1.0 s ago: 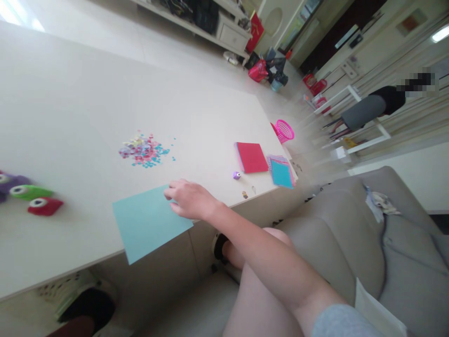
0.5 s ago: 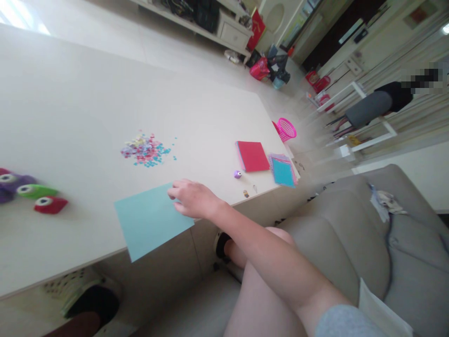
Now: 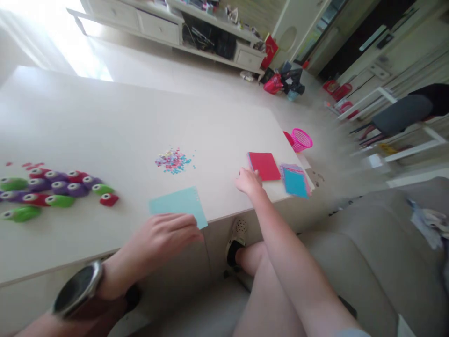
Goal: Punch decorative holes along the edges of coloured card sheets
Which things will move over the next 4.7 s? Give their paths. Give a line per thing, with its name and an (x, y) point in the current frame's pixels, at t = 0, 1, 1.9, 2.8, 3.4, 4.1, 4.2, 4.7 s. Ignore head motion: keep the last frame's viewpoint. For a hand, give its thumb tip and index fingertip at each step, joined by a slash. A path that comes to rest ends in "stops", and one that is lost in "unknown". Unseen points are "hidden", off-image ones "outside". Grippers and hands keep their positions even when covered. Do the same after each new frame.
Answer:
small purple craft punch: (235, 185) (210, 191) (204, 196) (199, 203) (200, 203) (200, 208) (200, 208) (196, 207)
light blue card sheet: (178, 210) (178, 210) (175, 221) stops
right hand: (237, 179)/(239, 176) (215, 193)/(207, 190) (208, 199)/(206, 195) (203, 209)/(204, 202) (204, 209)/(204, 202) (205, 211)/(204, 208) (205, 212)/(203, 208) (198, 209)/(200, 207)

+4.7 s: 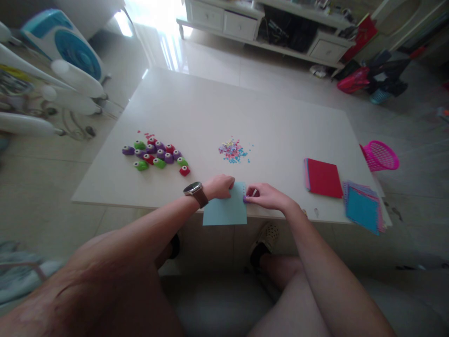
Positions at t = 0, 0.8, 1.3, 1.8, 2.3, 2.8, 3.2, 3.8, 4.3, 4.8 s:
small purple craft punch: (246, 198) (246, 199) (246, 198) (245, 198) (254, 193) (260, 193) (260, 195) (260, 187) (229, 175) hidden
left hand: (228, 195)/(230, 191) (230, 196)/(231, 190) (249, 197)/(233, 187) unknown
right hand: (246, 200)/(247, 199) (244, 200)/(248, 197) (245, 201)/(250, 197) (243, 201)/(250, 198) (253, 197)/(255, 190) (263, 196)/(256, 192) (260, 191)/(249, 180) (261, 191)/(255, 186) (237, 187)/(235, 177) (230, 193)/(226, 190)

